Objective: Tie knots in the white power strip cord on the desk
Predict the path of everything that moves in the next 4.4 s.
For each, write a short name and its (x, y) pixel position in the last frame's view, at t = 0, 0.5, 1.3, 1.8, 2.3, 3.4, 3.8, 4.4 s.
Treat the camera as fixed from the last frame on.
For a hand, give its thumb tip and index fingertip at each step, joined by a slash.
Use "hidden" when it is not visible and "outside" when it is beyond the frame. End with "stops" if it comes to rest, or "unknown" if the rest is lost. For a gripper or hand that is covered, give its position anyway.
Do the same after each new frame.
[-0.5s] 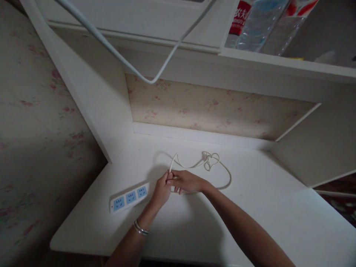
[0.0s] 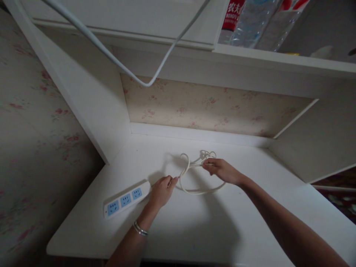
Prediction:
white power strip with cord: (126, 200) (126, 209) (128, 205) (132, 209) (135, 200) (140, 187) (152, 195) (145, 197)
left hand: (176, 179)/(172, 186) (165, 168)/(163, 175) (201, 195)/(196, 193) (170, 162)/(167, 164) (160, 154)/(158, 155) (168, 157)/(167, 158) (195, 182)/(195, 185) (172, 182)/(174, 179)

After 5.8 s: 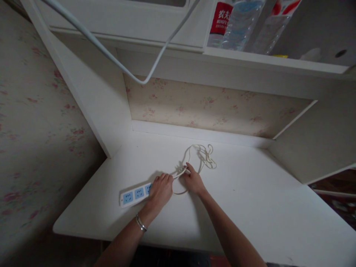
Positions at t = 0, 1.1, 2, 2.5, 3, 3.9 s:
white power strip with cord: (139, 194) (136, 185) (121, 175) (121, 175) (113, 173) (117, 175)
left hand: (171, 181)/(172, 182) (171, 181)/(172, 179) (162, 168)/(167, 163) (192, 179)/(189, 180) (173, 161)/(171, 165) (163, 168)/(165, 165)
right hand: (186, 174)/(186, 163) (172, 185)/(172, 187) (235, 173)/(230, 174) (234, 159)/(235, 165) (275, 173)/(269, 171) (218, 191)/(223, 203)

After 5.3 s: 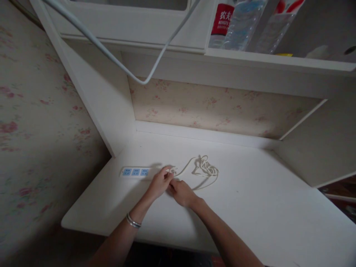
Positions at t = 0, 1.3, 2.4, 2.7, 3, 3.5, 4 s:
white power strip with cord: (136, 172) (136, 173) (124, 168) (125, 168) (130, 170) (135, 171) (135, 171)
left hand: (170, 172)/(172, 167) (166, 175)/(167, 173) (160, 165)/(156, 169) (159, 165)/(157, 167) (161, 167)/(163, 168) (163, 170)/(168, 169) (164, 169)/(165, 164)
right hand: (169, 186)/(167, 186) (168, 174)/(166, 175) (275, 194)/(268, 195) (260, 218)/(249, 211) (195, 187)/(199, 194) (164, 161)/(165, 167) (180, 167)/(175, 167)

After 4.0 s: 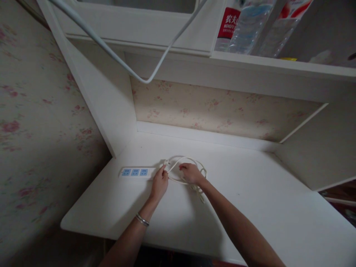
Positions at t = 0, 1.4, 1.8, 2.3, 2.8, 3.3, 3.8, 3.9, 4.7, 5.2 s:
white power strip with cord: (136, 172) (135, 171) (135, 172) (136, 173) (137, 172) (137, 174) (137, 173) (139, 173) (146, 165) (144, 164)
left hand: (165, 171)/(166, 165) (170, 171)/(168, 176) (170, 169)/(168, 174) (167, 171)/(170, 171) (169, 172)/(172, 172) (167, 171)/(169, 167) (173, 173)/(174, 173) (172, 173)/(174, 176) (173, 172)/(175, 176) (174, 173)/(173, 181)
right hand: (181, 169)/(176, 169) (254, 167)/(255, 171) (233, 216)/(230, 221) (169, 178)/(175, 188) (168, 166)/(169, 172) (177, 174)/(174, 171) (180, 166)/(178, 167) (180, 164)/(179, 165) (178, 174)/(174, 163) (204, 158)/(205, 153)

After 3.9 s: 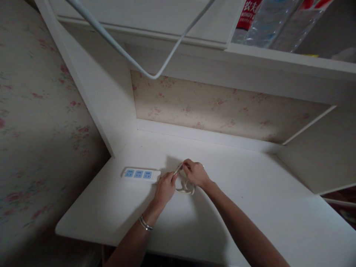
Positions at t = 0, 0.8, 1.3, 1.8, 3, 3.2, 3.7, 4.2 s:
white power strip with cord: (140, 174) (147, 166) (145, 166) (148, 168) (151, 185) (156, 178) (145, 166) (144, 160)
left hand: (175, 175)/(177, 178) (176, 174)/(177, 178) (177, 175)/(175, 183) (177, 178)/(179, 180) (173, 176)/(172, 169) (162, 178)/(162, 163) (148, 174)/(141, 167) (147, 166)/(139, 164)
right hand: (184, 166)/(182, 167) (181, 177)/(177, 164) (209, 160)/(210, 154) (232, 175)/(234, 166) (183, 201)/(183, 196) (176, 186)/(176, 182) (174, 159)/(172, 153) (192, 184)/(190, 179)

